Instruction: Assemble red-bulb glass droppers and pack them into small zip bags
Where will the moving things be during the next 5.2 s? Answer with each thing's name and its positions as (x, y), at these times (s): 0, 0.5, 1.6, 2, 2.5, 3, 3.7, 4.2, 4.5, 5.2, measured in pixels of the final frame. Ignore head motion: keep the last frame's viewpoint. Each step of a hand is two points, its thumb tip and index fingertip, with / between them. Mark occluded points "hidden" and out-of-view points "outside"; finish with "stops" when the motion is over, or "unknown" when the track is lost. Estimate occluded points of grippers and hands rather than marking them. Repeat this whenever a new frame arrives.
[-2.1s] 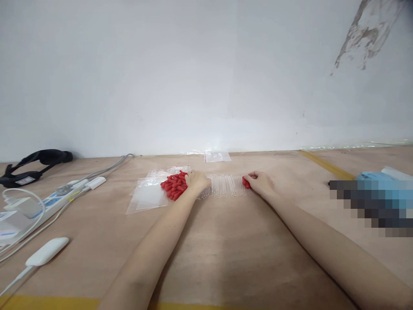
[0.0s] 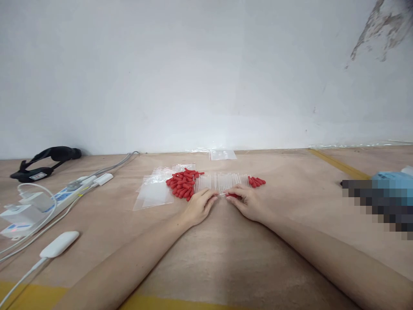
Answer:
red rubber bulb: (231, 195) (232, 194) (233, 200) (234, 197) (232, 200) (245, 160) (256, 168) (264, 175) stops
clear glass dropper tube: (219, 195) (220, 194) (221, 199) (222, 198) (221, 200) (245, 172) hidden hidden hidden hidden
left hand: (216, 197)/(221, 196) (215, 196)/(220, 196) (215, 200)/(223, 198) (217, 199)/(219, 200) (219, 202)/(221, 203) (214, 195)/(216, 185) (213, 197)/(215, 193) (215, 185)/(213, 184) (217, 179)/(212, 178) (215, 187)/(217, 185)
right hand: (230, 197)/(223, 195) (231, 196)/(226, 195) (229, 202)/(226, 201) (231, 200)/(229, 199) (228, 203)/(226, 203) (244, 166)/(243, 162) (264, 174)/(266, 177) (261, 182)/(263, 182) (262, 180)/(264, 182) (251, 177)/(247, 169)

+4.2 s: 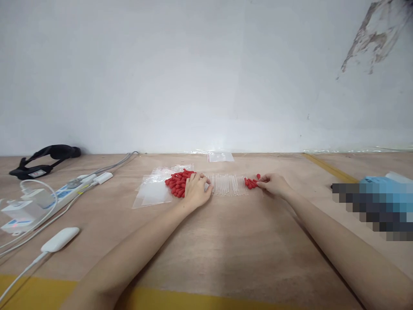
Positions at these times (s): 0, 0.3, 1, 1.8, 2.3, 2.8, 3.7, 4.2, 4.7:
red rubber bulb: hidden hidden (249, 173) (229, 193) (228, 195) (230, 200) (231, 200) (230, 202) (243, 167)
clear glass dropper tube: hidden hidden (219, 184) (217, 193) (217, 195) (220, 200) (220, 200) (220, 202) (240, 178)
left hand: (212, 185)/(211, 184) (215, 180)/(210, 179) (213, 187)/(215, 185) (210, 196)/(214, 195) (208, 198)/(218, 196) (207, 201)/(219, 199) (213, 202)/(219, 200) (216, 203)/(221, 203) (213, 197)/(214, 186)
right hand: (257, 184)/(259, 184) (258, 182)/(260, 184) (248, 178)/(244, 171) (229, 197)/(225, 195) (228, 197)/(225, 198) (229, 201)/(225, 203) (229, 203)/(227, 204) (226, 204)/(225, 205) (240, 172)/(241, 168)

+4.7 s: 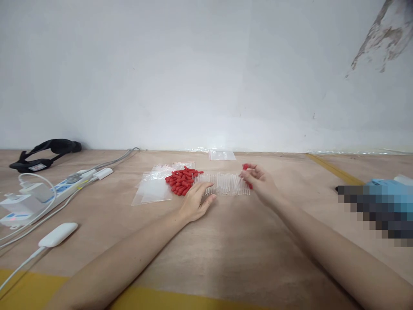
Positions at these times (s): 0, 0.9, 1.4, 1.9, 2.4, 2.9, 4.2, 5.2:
red rubber bulb: (245, 166) (263, 175) stops
clear glass dropper tube: (243, 177) hidden hidden hidden hidden (268, 187) stops
red rubber bulb: hidden hidden hidden (252, 179) (242, 182) (237, 188) (230, 199) (233, 198)
left hand: (214, 196)/(215, 185) (215, 199)/(215, 196) (214, 195)/(214, 192) (222, 179)/(215, 180) (221, 179)/(215, 178) (215, 194)/(215, 194) (212, 200)/(221, 197) (215, 200)/(216, 200)
right hand: (242, 171)/(243, 167) (263, 180)/(263, 180) (256, 179)/(257, 182) (254, 179)/(256, 182) (242, 183)/(240, 179) (238, 190)/(233, 189) (230, 200)/(226, 200) (230, 200)/(228, 200)

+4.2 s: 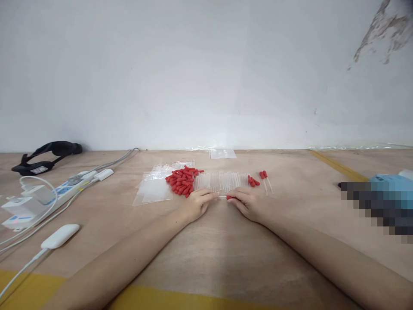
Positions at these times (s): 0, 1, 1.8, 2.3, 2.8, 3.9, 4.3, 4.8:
red rubber bulb: (230, 197) (234, 196) (231, 201) (235, 191) (263, 164) hidden hidden hidden
clear glass dropper tube: (220, 197) (221, 197) (221, 200) (223, 195) (269, 176) hidden hidden hidden
left hand: (212, 198)/(221, 196) (216, 199)/(217, 198) (218, 202)/(220, 200) (218, 201)/(221, 195) (216, 197)/(219, 189) (219, 185)/(215, 183) (225, 178)/(215, 178) (223, 177)/(216, 177)
right hand: (231, 199)/(226, 199) (231, 199)/(229, 198) (228, 206)/(225, 203) (231, 195)/(229, 192) (261, 164)/(265, 164) (245, 182)/(250, 180) (250, 175)/(254, 183) (246, 175)/(247, 178)

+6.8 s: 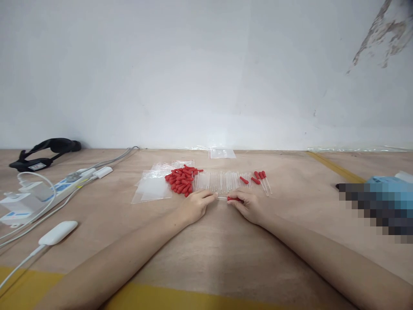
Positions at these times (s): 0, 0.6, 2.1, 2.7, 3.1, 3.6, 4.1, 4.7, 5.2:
red rubber bulb: (232, 198) (232, 198) (269, 162) (263, 166) (259, 170) stops
clear glass dropper tube: (221, 198) (221, 199) (272, 176) hidden hidden hidden (265, 180) stops
red rubber bulb: (256, 181) (256, 181) (256, 181) (254, 176) (254, 173) (244, 178) (234, 192) (232, 193) (232, 196)
left hand: (208, 199)/(220, 197) (214, 200)/(220, 199) (216, 199)/(218, 189) (212, 195)/(212, 190) (216, 184)/(214, 185) (221, 177)/(215, 177) (210, 193)/(218, 190) (210, 195)/(219, 192) (208, 197)/(220, 195)
right hand: (230, 200)/(227, 201) (230, 200)/(227, 201) (265, 166)/(266, 164) (253, 178)/(258, 180) (254, 177)/(258, 183) (245, 178)/(247, 177) (233, 194)/(228, 192) (231, 195)/(226, 194) (231, 198)/(228, 199)

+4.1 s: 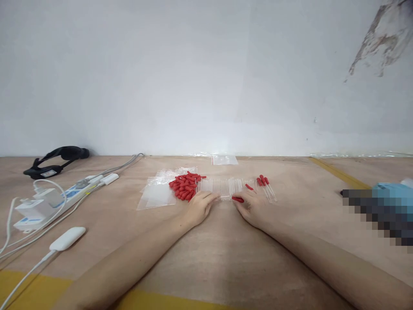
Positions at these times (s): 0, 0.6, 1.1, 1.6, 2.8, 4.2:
left hand: (214, 199)/(221, 197) (214, 201)/(223, 199) (212, 203)/(223, 202) (213, 205)/(223, 204) (215, 203)/(221, 202) (220, 205)/(222, 203)
right hand: (237, 201)/(231, 199) (235, 202)/(229, 201) (235, 205)/(231, 206) (234, 209)/(229, 208) (233, 203)/(232, 200) (234, 207)/(231, 205)

